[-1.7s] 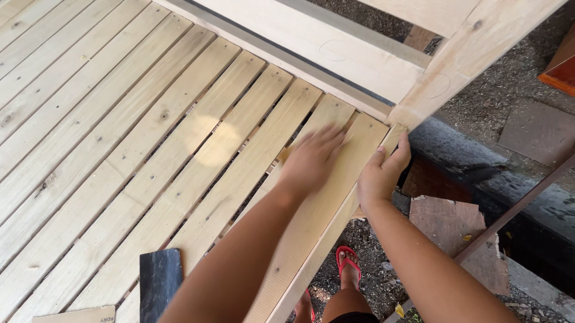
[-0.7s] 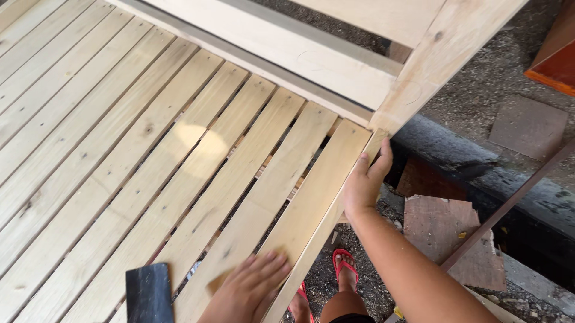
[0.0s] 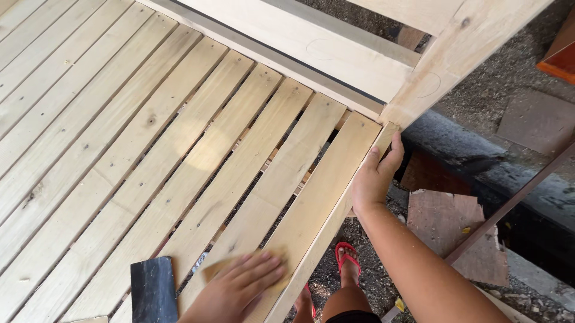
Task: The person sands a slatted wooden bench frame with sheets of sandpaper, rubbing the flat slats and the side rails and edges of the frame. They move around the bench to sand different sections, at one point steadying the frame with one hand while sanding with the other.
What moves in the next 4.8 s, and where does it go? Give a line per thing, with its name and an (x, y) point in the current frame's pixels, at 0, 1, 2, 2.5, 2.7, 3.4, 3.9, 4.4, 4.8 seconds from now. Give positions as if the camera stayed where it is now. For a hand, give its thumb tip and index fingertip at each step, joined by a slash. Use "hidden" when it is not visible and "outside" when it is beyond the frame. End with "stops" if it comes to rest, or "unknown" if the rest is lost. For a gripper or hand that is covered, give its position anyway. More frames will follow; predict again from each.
folded tan and black sandpaper piece: (241, 269) (340, 136) (330, 143) (275, 224) (303, 184) (306, 231) (327, 210) outside (315, 205)
left hand: (269, 289)/(285, 264) (368, 149)/(378, 128) (355, 143)/(367, 131) (306, 238)/(321, 216) (333, 197)/(346, 177) (332, 223)/(337, 199) (351, 209)/(360, 184) outside (344, 210)/(336, 177)
right hand: (376, 149)/(395, 133) (379, 152)/(398, 134) (375, 154)/(393, 136) (373, 153)/(391, 137) (373, 153)/(391, 137) (387, 148)/(392, 132) (395, 145)/(383, 127) (290, 176)/(279, 149) (304, 156)/(291, 129)

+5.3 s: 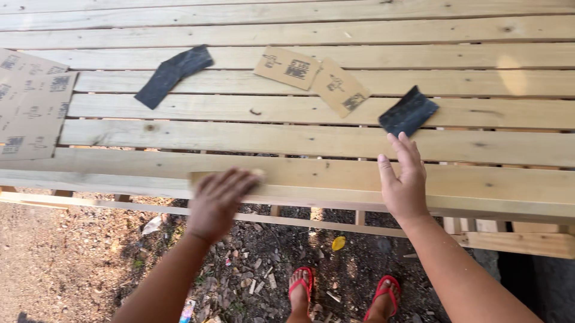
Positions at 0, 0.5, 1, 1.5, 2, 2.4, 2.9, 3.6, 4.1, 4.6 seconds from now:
folded tan and black sandpaper piece: (225, 181) (316, 186) (154, 175) (252, 181) (364, 181) (219, 177) (79, 173) (113, 176) (58, 169) (293, 191)
left hand: (238, 193)/(252, 176) (325, 209)/(345, 185) (170, 176)/(177, 173) (269, 184)/(266, 184) (397, 193)/(401, 191) (237, 179)/(233, 182) (109, 171)/(118, 168) (142, 175)/(150, 163) (74, 169)/(84, 157) (311, 224)/(324, 202)
right hand: (382, 158)/(392, 138) (406, 150)/(417, 131) (377, 159)/(389, 136) (385, 156)/(391, 137) (396, 133)/(400, 110) (285, 156)/(285, 137) (235, 159)/(245, 138) (241, 157)/(252, 135) (244, 154)/(252, 134) (321, 189)/(323, 168)

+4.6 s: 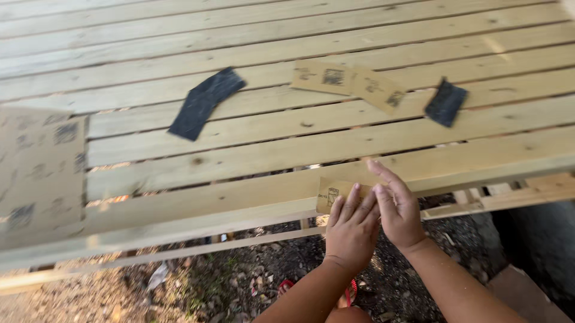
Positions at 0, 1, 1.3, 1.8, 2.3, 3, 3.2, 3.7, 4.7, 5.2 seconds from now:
folded tan and black sandpaper piece: (341, 196) (518, 256) (443, 189) (537, 173) (561, 171) (496, 182) (549, 173) (563, 171) stops
left hand: (369, 224)/(377, 199) (486, 140)/(482, 137) (472, 150)/(488, 133) (473, 152)/(490, 133) (514, 147)/(529, 139) stops
right hand: (382, 186)/(377, 166) (508, 250)/(523, 244) (417, 186)/(431, 187) (517, 173)/(508, 167) (547, 171)/(546, 168) (492, 177)/(497, 177) (529, 172)/(534, 172) (541, 170)/(549, 168) (536, 175)/(539, 173) (547, 176)/(531, 166)

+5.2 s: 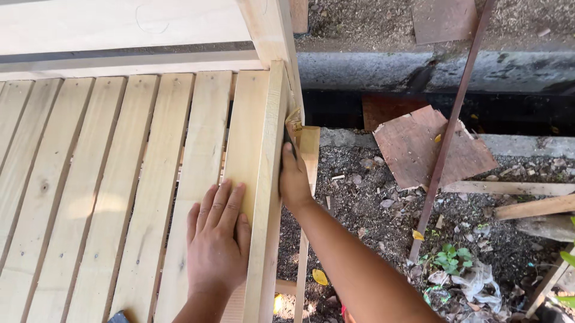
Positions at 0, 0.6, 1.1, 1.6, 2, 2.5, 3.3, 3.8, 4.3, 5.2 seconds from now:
folded tan and black sandpaper piece: (291, 130) (282, 206) (284, 241) (279, 268) (276, 281) (280, 260) (278, 272) (277, 274) (271, 258) (280, 213)
left hand: (241, 217)/(238, 185) (242, 217)/(238, 184) (242, 213)/(239, 181) (242, 205)/(238, 175) (242, 199)/(239, 169) (242, 198)/(239, 168) (245, 198)/(241, 168) (246, 198)/(243, 170) (246, 202)/(242, 172) (243, 211)/(239, 180)
right hand: (289, 152)/(277, 144) (288, 208)/(283, 186) (276, 253)/(281, 220) (275, 283)/(275, 252) (276, 295)/(271, 262) (274, 276)/(274, 247) (270, 297)/(275, 259) (269, 295)/(263, 256) (265, 296)/(266, 248) (276, 232)/(274, 208)

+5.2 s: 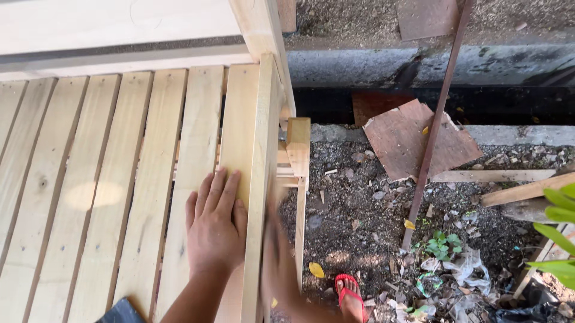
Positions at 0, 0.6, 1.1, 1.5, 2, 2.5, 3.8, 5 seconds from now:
folded tan and black sandpaper piece: (275, 202) (272, 232) (274, 229) (272, 205) (277, 198) (278, 200) (275, 230) (274, 224)
left hand: (238, 201)/(233, 171) (237, 202)/(232, 172) (236, 201)/(232, 172) (236, 199)/(232, 170) (237, 198)/(232, 169) (241, 201)/(236, 170) (238, 188)/(234, 159) (238, 187)/(235, 159)
right hand: (271, 220)/(269, 198) (266, 256)/(267, 225) (266, 244)/(266, 215) (266, 231)/(267, 203) (270, 217)/(269, 191) (267, 217)/(271, 185) (277, 241)/(275, 222) (275, 238)/(276, 220)

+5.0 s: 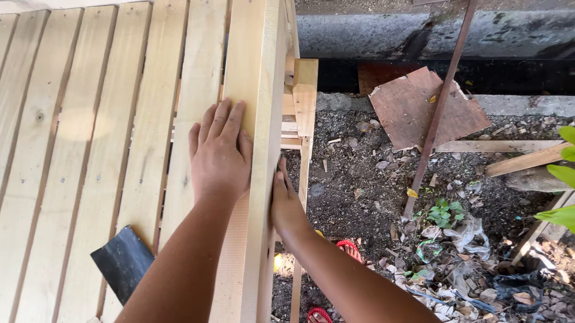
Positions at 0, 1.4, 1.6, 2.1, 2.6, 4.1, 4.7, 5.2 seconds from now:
folded tan and black sandpaper piece: (279, 175) (279, 202) (288, 82) (283, 205) (289, 217) (268, 13) outside outside
left hand: (242, 131)/(238, 103) (246, 133)/(241, 104) (246, 135)/(241, 106) (246, 133)/(242, 105) (247, 135)/(241, 105) (240, 139)/(230, 102) outside/(230, 299) outside
right hand: (279, 186)/(280, 173) (271, 218)/(274, 190) (283, 99)/(267, 99) (277, 216)/(280, 188) (289, 203)/(276, 194) (255, 58)/(247, 28) outside outside

